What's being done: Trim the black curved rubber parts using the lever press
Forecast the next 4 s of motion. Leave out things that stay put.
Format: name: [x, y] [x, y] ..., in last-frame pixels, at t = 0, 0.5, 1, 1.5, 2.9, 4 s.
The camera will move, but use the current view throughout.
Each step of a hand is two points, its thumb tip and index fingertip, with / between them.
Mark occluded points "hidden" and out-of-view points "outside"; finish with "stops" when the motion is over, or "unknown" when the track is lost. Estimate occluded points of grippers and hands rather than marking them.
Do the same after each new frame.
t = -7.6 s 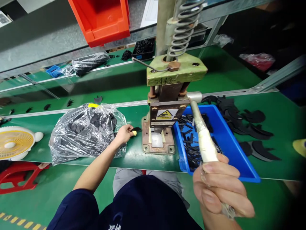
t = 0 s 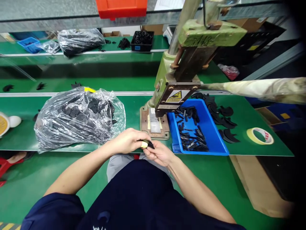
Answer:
black curved rubber part: [148, 144] [146, 136] [149, 137] [152, 134] [149, 132] [148, 134]
left hand: [147, 144]/[151, 144] [148, 140]/[147, 137] [153, 141]/[154, 136] [148, 139]/[149, 139] [148, 138]/[141, 133] [138, 134]/[144, 132]
right hand: [145, 147]/[144, 148] [149, 144]/[144, 148] [149, 147]/[146, 150] [151, 143]/[146, 146] [152, 137]/[151, 135] [153, 134]/[152, 131]

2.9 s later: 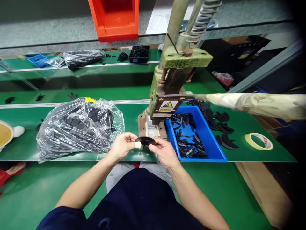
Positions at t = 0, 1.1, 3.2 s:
left hand: [144, 146]/[138, 142] [134, 142]/[140, 141] [134, 131]/[133, 125]
right hand: [149, 146]/[148, 143] [150, 142]/[148, 139] [183, 134]/[184, 134]

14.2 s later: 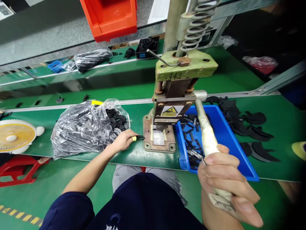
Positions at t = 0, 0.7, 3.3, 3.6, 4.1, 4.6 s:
black curved rubber part: [140, 137] [146, 127] [150, 128] [150, 128] [156, 128] [155, 127]
left hand: [135, 137]/[140, 136] [149, 131]/[146, 128] [130, 140]/[129, 138] [125, 130]/[125, 131] [158, 131]/[152, 131] [152, 131]/[151, 129]
right hand: [238, 196]/[207, 187] [239, 199]/[209, 187] [237, 198]/[210, 187] [234, 197]/[210, 187] [239, 198]/[209, 187] [230, 194]/[209, 187]

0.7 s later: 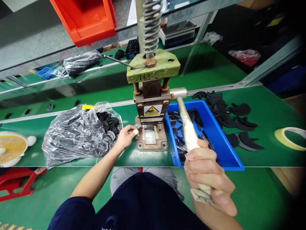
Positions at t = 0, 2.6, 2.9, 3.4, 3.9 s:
black curved rubber part: [137, 128] [142, 128] [142, 128] [147, 128] [147, 127]
left hand: [139, 132]/[137, 129] [123, 142]/[123, 140] [117, 133]/[118, 134] [149, 131]/[143, 131] [143, 131]/[141, 130]
right hand: [216, 191]/[191, 183] [215, 190]/[192, 182] [213, 190]/[190, 182] [216, 191]/[190, 182] [209, 187]/[190, 182]

